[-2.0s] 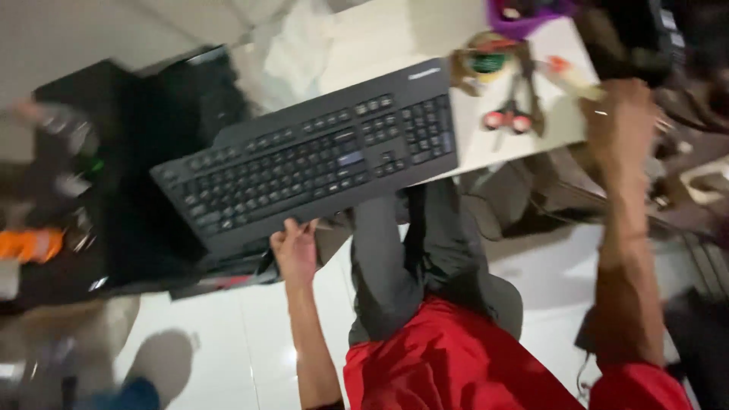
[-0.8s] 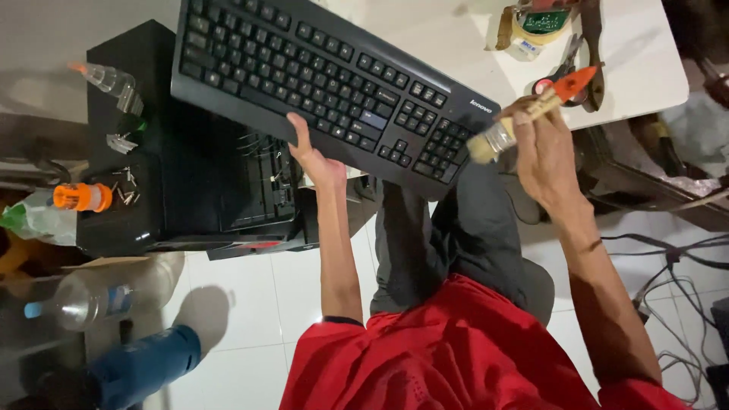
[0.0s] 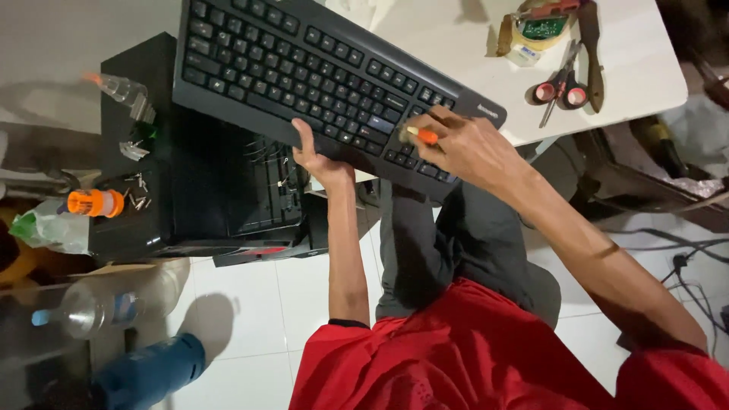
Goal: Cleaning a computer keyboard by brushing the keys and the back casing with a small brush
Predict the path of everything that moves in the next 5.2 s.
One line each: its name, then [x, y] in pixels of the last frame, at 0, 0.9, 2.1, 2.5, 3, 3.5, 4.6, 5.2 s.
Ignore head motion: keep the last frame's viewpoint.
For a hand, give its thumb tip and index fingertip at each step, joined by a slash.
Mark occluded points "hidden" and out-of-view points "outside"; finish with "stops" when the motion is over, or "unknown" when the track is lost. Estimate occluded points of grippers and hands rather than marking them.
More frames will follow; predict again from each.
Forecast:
black Lenovo keyboard: [333, 96] [334, 100] [340, 108] [340, 109] [338, 108] [337, 107] [332, 96] [334, 91]
small brush with orange-tipped wooden handle: [417, 133] [438, 116] [467, 109] [465, 114] [465, 107] [453, 124] [475, 113] [471, 115]
left hand: [297, 108]/[290, 127] [293, 126]/[287, 118] [294, 141]/[307, 123] [290, 130]/[285, 130] [296, 118]/[284, 123] [291, 114]/[282, 121] stops
right hand: [414, 139]/[421, 135] [427, 125]/[431, 115] [448, 121]/[445, 112] [449, 123]/[450, 116] [442, 115]/[447, 113] [443, 134]/[441, 125] [461, 120]/[458, 112] [457, 127]/[469, 128]

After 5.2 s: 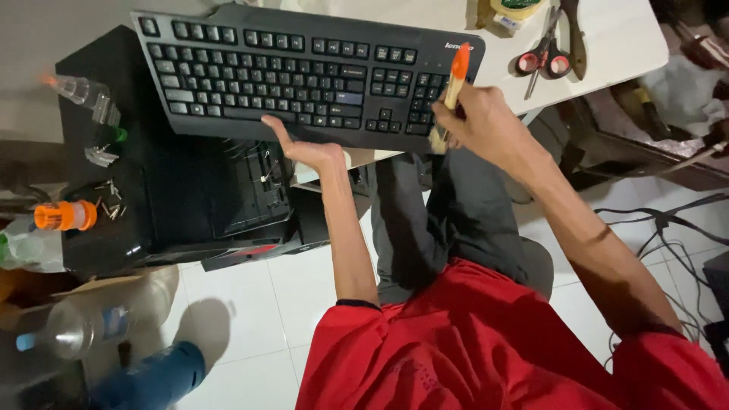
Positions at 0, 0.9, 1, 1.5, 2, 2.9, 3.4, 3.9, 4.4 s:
black Lenovo keyboard: [309, 82] [311, 82] [315, 84] [317, 87] [320, 84] [321, 80] [322, 87] [318, 88] [325, 90]
small brush with orange-tipped wooden handle: [451, 98] [449, 104] [456, 101] [423, 106] [428, 132] [462, 107] [516, 75] [467, 73] [504, 78]
left hand: [261, 106]/[255, 114] [259, 113]/[267, 125] [264, 117]/[268, 129] [264, 110]/[272, 125] [277, 123]/[280, 115] [280, 126]/[289, 106] [281, 130]/[292, 113] [263, 115]/[270, 128] [273, 130]/[281, 124]
right hand: [438, 111]/[450, 112] [438, 114]/[441, 109] [440, 112]/[452, 117] [416, 119]/[438, 121] [429, 132]/[428, 126] [450, 118]/[464, 110] [489, 80]/[486, 73] [444, 93]/[451, 76] [469, 93]/[476, 79]

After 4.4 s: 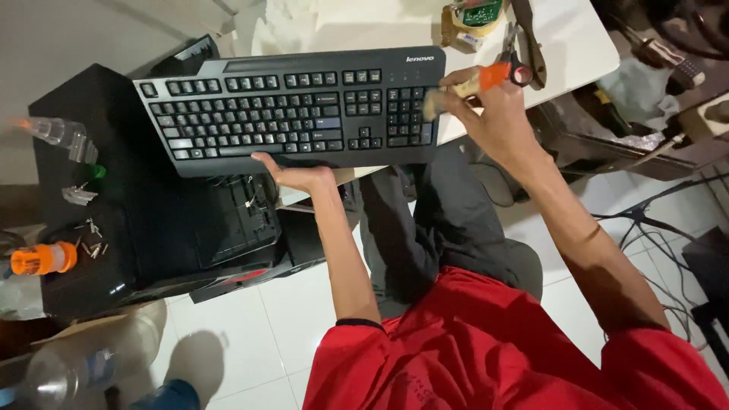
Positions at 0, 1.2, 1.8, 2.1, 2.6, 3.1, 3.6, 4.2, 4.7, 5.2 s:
black Lenovo keyboard: [297, 114] [296, 111] [293, 115] [299, 113] [298, 119] [306, 124] [319, 121] [337, 118] [392, 113] [425, 111]
small brush with orange-tipped wooden handle: [466, 89] [432, 155] [403, 173] [466, 144] [444, 145] [441, 119] [412, 131] [499, 134] [554, 132] [584, 121]
left hand: [249, 158]/[257, 150] [246, 147]/[252, 156] [245, 147]/[248, 161] [257, 155]/[267, 136] [255, 153]/[248, 163] [245, 154]/[262, 147] [257, 161]/[271, 140] [281, 169]/[292, 143] [318, 168]/[329, 150] [363, 170]/[366, 164]
right hand: [435, 105]/[440, 92] [415, 156]/[421, 153] [392, 173]/[380, 164] [445, 150]/[458, 147] [436, 149]/[433, 135] [418, 120]/[420, 118] [407, 150]/[416, 141] [472, 138]/[482, 114] [529, 131]/[536, 105] [559, 119]/[565, 100]

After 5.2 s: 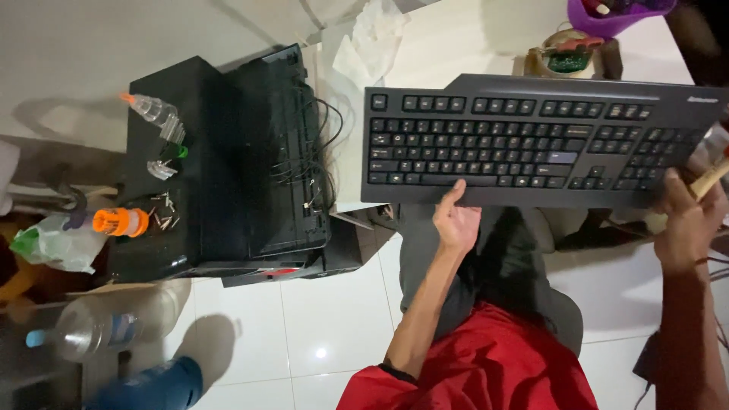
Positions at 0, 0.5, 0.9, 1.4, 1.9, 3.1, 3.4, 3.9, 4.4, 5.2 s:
black Lenovo keyboard: [532, 143] [531, 143] [531, 144] [529, 143] [529, 141] [488, 99] [465, 102] [458, 94] [464, 96] [468, 86]
small brush with orange-tipped wooden handle: [704, 184] [692, 192] [697, 187] [694, 194] hidden [728, 88] [599, 128] [484, 206] [470, 232] [553, 118]
left hand: [457, 189]/[462, 184] [458, 192]/[463, 185] [458, 191]/[460, 186] [456, 189]/[459, 182] [455, 194]/[460, 192] [382, 208]/[379, 188] [379, 208]/[372, 194] [389, 186]/[381, 182] [379, 193]/[374, 180] [381, 192]/[382, 173]
right hand: [674, 177]/[685, 160] [669, 180]/[679, 161] [671, 181]/[685, 158] [672, 179]/[677, 160] [676, 180]/[681, 159] [716, 89]/[662, 96] [572, 125]/[566, 118] [464, 210]/[459, 198] [447, 237]/[445, 224] [521, 123]/[532, 113]

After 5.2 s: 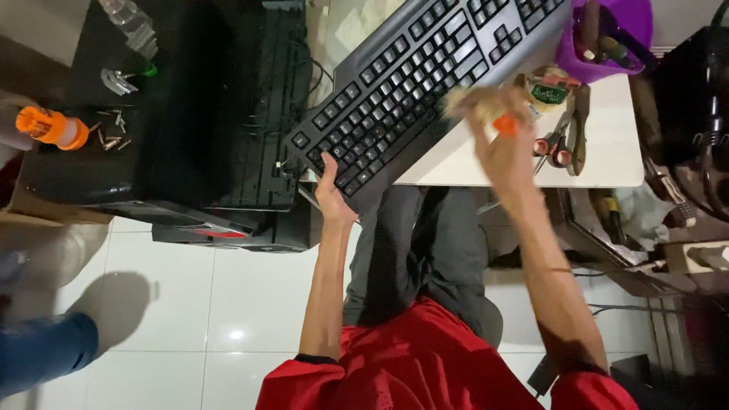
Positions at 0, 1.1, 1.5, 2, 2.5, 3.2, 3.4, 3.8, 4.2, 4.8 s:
black Lenovo keyboard: [427, 77] [434, 81] [431, 83] [423, 82] [432, 88] [442, 90] [447, 86] [437, 103] [448, 92] [441, 103]
small brush with orange-tipped wooden handle: [484, 115] [408, 192] [479, 172] [394, 186] [445, 161] [443, 155] [379, 194] [526, 102] [371, 203] [492, 127]
left hand: [324, 153]/[331, 138] [332, 153]/[333, 139] [310, 159]/[328, 142] [313, 162]/[334, 146] [322, 159]/[341, 142] [327, 164]/[327, 147] [331, 169]/[331, 163] [320, 169]/[333, 150] [328, 174]/[334, 166] [298, 153]/[322, 155]
right hand: [459, 113]/[470, 105] [393, 194]/[391, 187] [452, 169]/[445, 162] [377, 187]/[377, 178] [420, 161]/[426, 150] [418, 151]/[421, 145] [364, 194]/[364, 188] [499, 97]/[501, 95] [357, 205]/[351, 197] [465, 116]/[464, 117]

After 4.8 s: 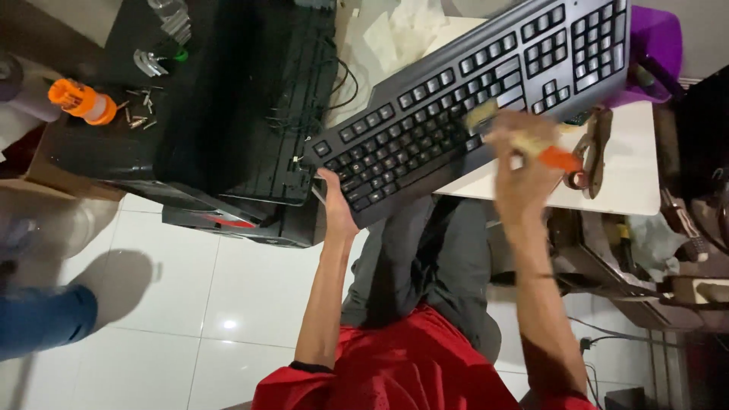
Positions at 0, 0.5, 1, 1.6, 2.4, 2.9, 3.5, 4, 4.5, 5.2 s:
black Lenovo keyboard: [467, 112] [465, 110] [463, 117] [462, 117] [471, 118] [462, 129] [451, 134] [477, 142] [477, 151] [476, 163]
small brush with orange-tipped wooden handle: [523, 141] [492, 143] [389, 198] [442, 166] [383, 192] [475, 155] [569, 134] [443, 165] [440, 158] [650, 202]
left hand: [320, 151]/[341, 154] [301, 167]/[334, 149] [318, 170]/[353, 159] [313, 175]/[346, 159] [326, 168]/[361, 163] [310, 153]/[321, 159] [290, 194]/[314, 169] [316, 175]/[337, 166] [312, 179]/[341, 171] [289, 156]/[316, 144]
right hand: [496, 127]/[495, 128] [463, 133]/[459, 140] [370, 201]/[367, 190] [423, 166]/[422, 164] [360, 186]/[358, 182] [481, 145]/[477, 141] [546, 117]/[535, 109] [413, 160]/[417, 144] [415, 153]/[413, 139] [635, 193]/[636, 199]

